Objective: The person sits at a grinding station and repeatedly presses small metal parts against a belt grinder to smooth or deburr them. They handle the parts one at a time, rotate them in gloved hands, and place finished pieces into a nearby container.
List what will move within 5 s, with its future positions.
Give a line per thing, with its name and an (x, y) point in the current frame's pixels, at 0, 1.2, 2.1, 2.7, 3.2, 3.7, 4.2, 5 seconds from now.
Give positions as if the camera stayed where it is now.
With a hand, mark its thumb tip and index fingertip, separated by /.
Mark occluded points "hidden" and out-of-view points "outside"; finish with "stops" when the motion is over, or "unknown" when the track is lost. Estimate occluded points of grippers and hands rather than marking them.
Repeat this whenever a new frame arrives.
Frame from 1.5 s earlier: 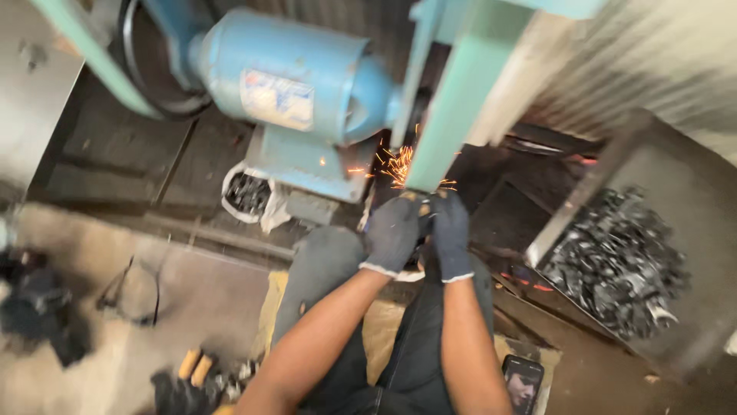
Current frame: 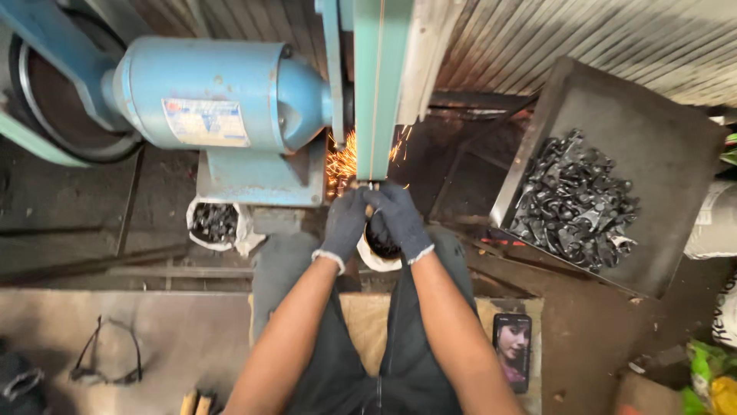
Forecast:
small forked metal part: (371, 189) (376, 209) (382, 203) (396, 200) (535, 201) hidden hidden hidden
small forked metal part: hidden hidden hidden hidden hidden (402, 242) (373, 209) (393, 207)
left hand: (365, 189)/(372, 199) (370, 207)/(369, 212) (369, 223)/(370, 212) (384, 211)/(392, 206) (416, 249)/(403, 240) (393, 250)/(396, 234) (368, 207)/(354, 211) (384, 212)/(369, 225)
right hand: (369, 194)/(360, 189) (371, 225)/(366, 203) (386, 208)/(398, 193) (415, 197)/(420, 183) (532, 215)/(550, 204) (412, 242)/(413, 232) (376, 207)/(370, 206) (397, 216)/(393, 207)

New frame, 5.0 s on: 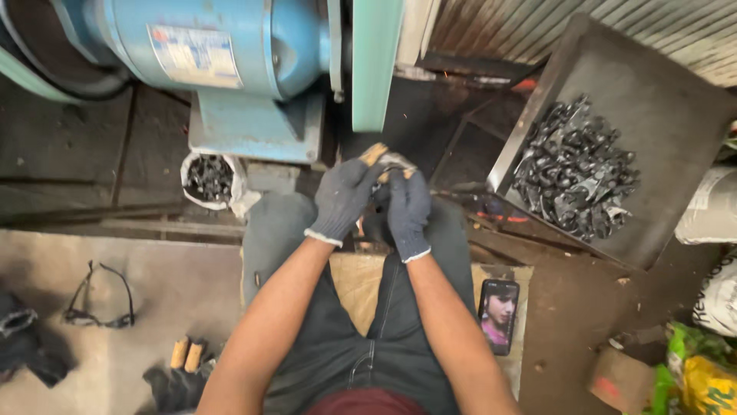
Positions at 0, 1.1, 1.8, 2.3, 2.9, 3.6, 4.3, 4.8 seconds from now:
small forked metal part: (391, 161) (362, 141) (384, 141) (369, 157) (381, 146) (381, 154) (379, 148) (379, 144)
left hand: (383, 165)/(366, 179) (358, 144)/(363, 154) (376, 154)/(373, 148) (360, 153)/(357, 159) (374, 151)/(365, 156) (380, 154)/(380, 144) (369, 155)/(374, 156) (370, 145)/(373, 150)
right hand: (395, 170)/(392, 161) (370, 149)/(370, 147) (389, 148)/(385, 150) (376, 160)/(375, 163) (392, 147)/(387, 147) (379, 169)/(385, 135) (369, 162)/(366, 145) (372, 153)/(366, 136)

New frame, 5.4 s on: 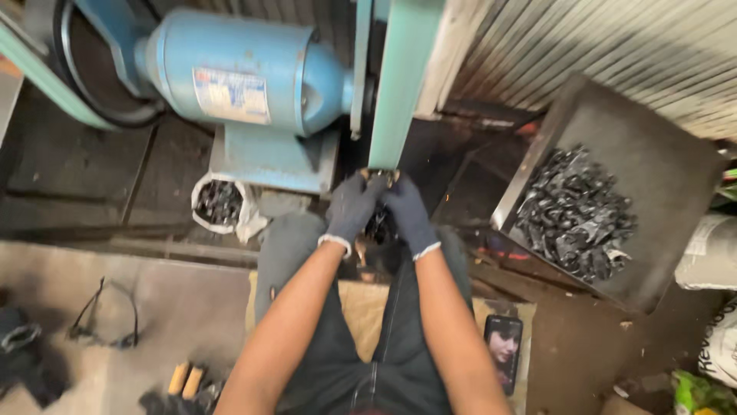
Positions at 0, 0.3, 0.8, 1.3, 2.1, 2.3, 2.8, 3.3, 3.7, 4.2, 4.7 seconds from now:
small forked metal part: (380, 175) (388, 205) (386, 181) (401, 182) hidden hidden hidden hidden hidden hidden hidden
small forked metal part: hidden hidden hidden hidden hidden hidden (405, 226) (372, 181) (402, 178) (379, 177) (403, 201)
left hand: (378, 178)/(368, 182) (378, 200)/(374, 207) (380, 184)/(384, 179) (388, 193)/(381, 198) (405, 232)/(400, 226) (417, 235)/(416, 226) (402, 235)/(401, 211) (361, 187)/(352, 194) (397, 179)/(392, 184) (375, 180)/(368, 188) (394, 207)/(379, 209)
right hand: (374, 191)/(374, 172) (379, 219)/(377, 192) (379, 194)/(374, 177) (402, 183)/(409, 168) (539, 219)/(549, 214) (551, 211)/(558, 206) (409, 231)/(409, 221) (373, 186)/(371, 186) (408, 183)/(406, 177) (388, 181)/(383, 177) (403, 208)/(404, 197)

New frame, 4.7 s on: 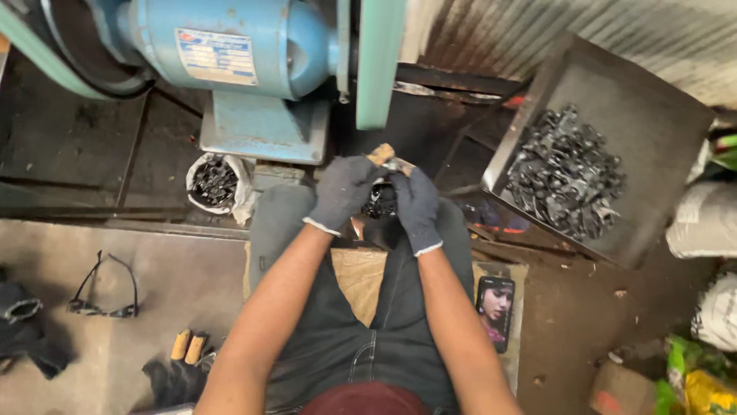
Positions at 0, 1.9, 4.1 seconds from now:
small forked metal part: (395, 166) (369, 160) hidden
left hand: (387, 171)/(371, 175) (371, 171)/(368, 168) unknown
right hand: (395, 174)/(397, 164) (386, 162)/(382, 163) unknown

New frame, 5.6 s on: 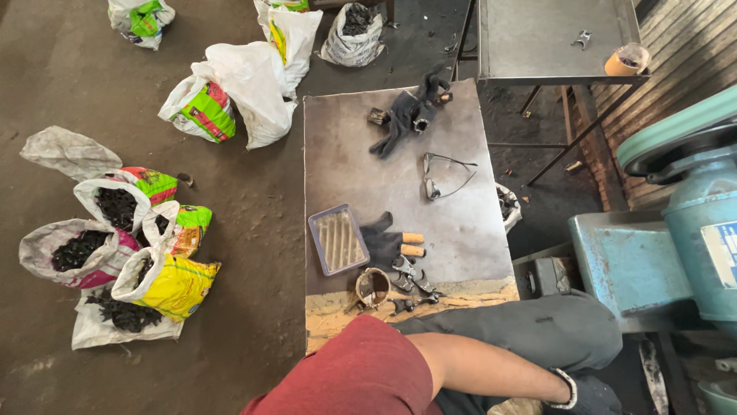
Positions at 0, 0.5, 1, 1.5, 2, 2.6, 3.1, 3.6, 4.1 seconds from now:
small forked metal part: hidden outside (650, 404) outside (648, 413) (663, 405) outside outside hidden
left hand: outside outside (658, 396)/(631, 396) (658, 410)/(643, 406) (668, 411)/(642, 406) (662, 395)/(644, 401) outside/(630, 409) outside outside
right hand: (565, 380)/(570, 364) outside (649, 402)/(643, 390) (644, 413)/(665, 407) (629, 413)/(653, 405) (656, 400)/(662, 390) outside outside outside

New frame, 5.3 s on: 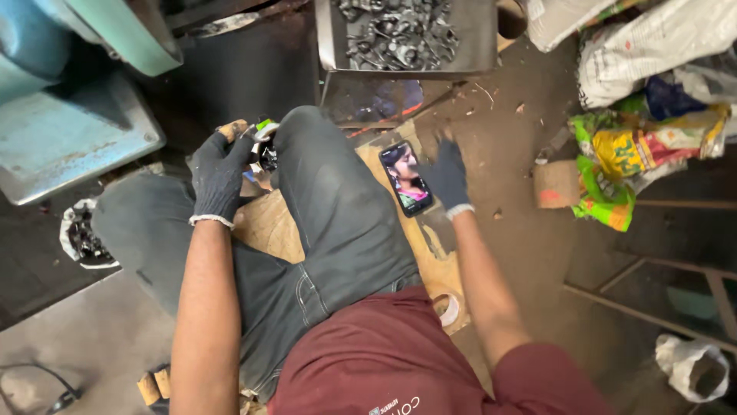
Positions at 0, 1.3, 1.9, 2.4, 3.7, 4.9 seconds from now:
small forked metal part: (259, 135) (257, 141) (256, 138) (260, 142) (264, 146) (270, 160)
left hand: (246, 138)/(243, 127) (247, 141)/(244, 132) (244, 146)/(241, 136) (246, 144)/(243, 135) (254, 151)/(252, 140) (260, 151)/(258, 141)
right hand: (411, 165)/(444, 127) (426, 189)/(433, 178) (439, 174)/(450, 168) (455, 202)/(450, 190) (451, 197)/(448, 190) (448, 197)/(445, 196)

